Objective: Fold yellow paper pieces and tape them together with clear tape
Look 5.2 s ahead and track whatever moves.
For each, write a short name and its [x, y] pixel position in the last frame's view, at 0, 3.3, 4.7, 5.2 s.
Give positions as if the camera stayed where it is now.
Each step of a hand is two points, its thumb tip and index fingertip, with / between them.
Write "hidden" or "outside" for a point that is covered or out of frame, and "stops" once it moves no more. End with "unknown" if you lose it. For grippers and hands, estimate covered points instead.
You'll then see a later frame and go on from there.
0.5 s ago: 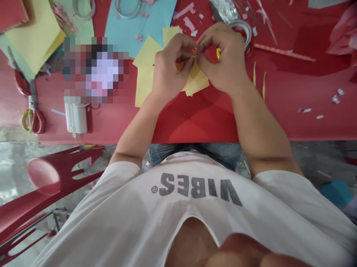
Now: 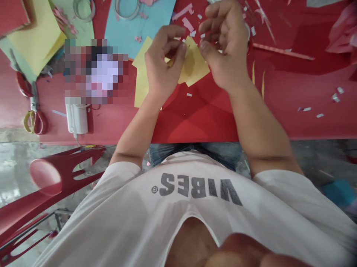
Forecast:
left hand: [186, 45]/[189, 36] [193, 43]/[181, 34] [190, 46]/[187, 50] [190, 50]/[191, 52]
right hand: [202, 49]/[205, 23] [200, 44]/[201, 38] [198, 36]/[200, 49] [196, 40]/[199, 52]

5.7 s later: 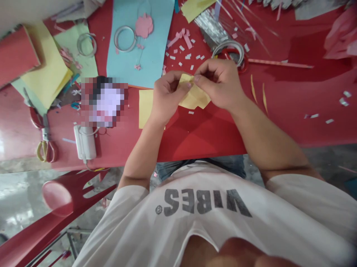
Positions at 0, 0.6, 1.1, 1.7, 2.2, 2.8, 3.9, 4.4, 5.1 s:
left hand: [194, 80]/[192, 81] [192, 85]/[189, 83] [188, 78]/[186, 77] [188, 81]/[187, 76] [190, 83]/[189, 78] [188, 84]/[186, 81] [188, 84]/[185, 74] [186, 83]/[184, 73] [187, 79]/[183, 72]
right hand: [190, 75]/[197, 83] [190, 82]/[197, 86] [197, 77]/[196, 82] [198, 78]/[196, 80] [196, 81]/[193, 85] [193, 79]/[194, 86] [194, 83]/[191, 84] [194, 86]/[183, 76] [201, 85]/[189, 79]

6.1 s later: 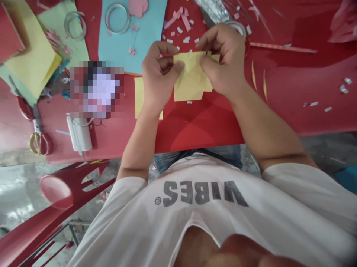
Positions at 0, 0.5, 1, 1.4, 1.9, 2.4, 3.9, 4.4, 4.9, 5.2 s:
joined yellow paper pieces: [192, 76] [193, 83] [191, 83] [192, 84] [192, 88] [194, 74] [196, 72] [197, 73] [198, 70] [195, 64]
roll of tape: [232, 34] [232, 34] [232, 34] [232, 34] [232, 34] [232, 34] [232, 34] [232, 34] [232, 34] [226, 39]
left hand: [188, 60]/[176, 56] [193, 69]/[184, 60] [190, 68]/[189, 64] [193, 68]/[187, 66] [184, 74]/[189, 70] [182, 61]/[180, 57] [192, 71]/[183, 63] [190, 65]/[183, 62] [182, 67]/[184, 66] [181, 67]/[180, 68]
right hand: [205, 61]/[200, 55] [195, 66]/[192, 62] [199, 66]/[193, 67] [197, 69]/[192, 70] [193, 73]/[194, 72] [207, 53]/[204, 33] [198, 69]/[197, 47] [197, 67]/[197, 48] [198, 65]/[196, 50] [207, 52]/[207, 32]

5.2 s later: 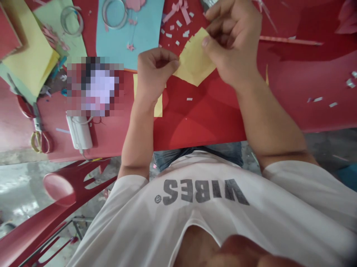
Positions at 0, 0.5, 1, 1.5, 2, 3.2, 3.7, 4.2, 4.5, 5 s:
joined yellow paper pieces: [195, 58] [193, 83] stops
roll of tape: [228, 30] [222, 35] [223, 25] [206, 21] [191, 29] [199, 43] [204, 44] [197, 46] [234, 31] [264, 34]
left hand: [180, 62]/[179, 63] [178, 71]/[176, 68] [172, 45]/[171, 48] [193, 68]/[192, 41] [182, 61]/[179, 22] [186, 61]/[174, 46] [188, 62]/[188, 52] [152, 37]/[157, 49] [155, 39]/[159, 49] [194, 67]/[197, 52]
right hand: [208, 44]/[207, 23] [224, 36]/[220, 27] [214, 40]/[220, 42] [189, 59]/[194, 55] [185, 75]/[184, 62] [185, 72]/[188, 68] [184, 68]/[194, 63] [187, 75]/[193, 69] [209, 31]/[224, 43] [205, 50]/[209, 44]

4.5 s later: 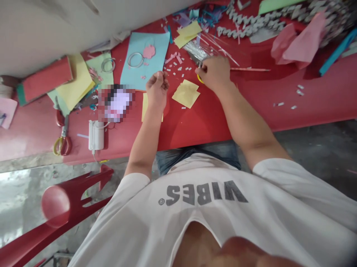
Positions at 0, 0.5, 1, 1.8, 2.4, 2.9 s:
roll of tape: [208, 65] [215, 64] stops
left hand: [160, 71]/[162, 76] [182, 83]/[184, 75] [182, 87]/[182, 77] [182, 92]/[183, 74] [185, 93]/[185, 74] [187, 83]/[184, 63]
right hand: [192, 66]/[204, 72] [185, 72]/[189, 71] [190, 78]/[191, 72] [189, 80]/[198, 81] [189, 76]/[200, 84] [188, 76]/[198, 83]

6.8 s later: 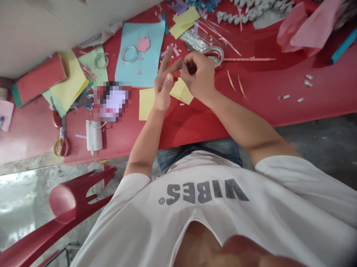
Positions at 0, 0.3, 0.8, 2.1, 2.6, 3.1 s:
joined yellow paper pieces: [182, 90] [182, 90] [182, 90] [182, 90] [182, 91] [184, 77]
left hand: [167, 78]/[182, 63] [159, 67]/[178, 70] [145, 63]/[173, 63] [163, 68]/[173, 65] [187, 99]/[178, 84] [181, 78]/[172, 66]
right hand: [181, 66]/[185, 72] [182, 71]/[183, 75] [179, 68]/[180, 71] [191, 62]/[188, 64] [182, 66]/[184, 61] [205, 36]/[201, 44]

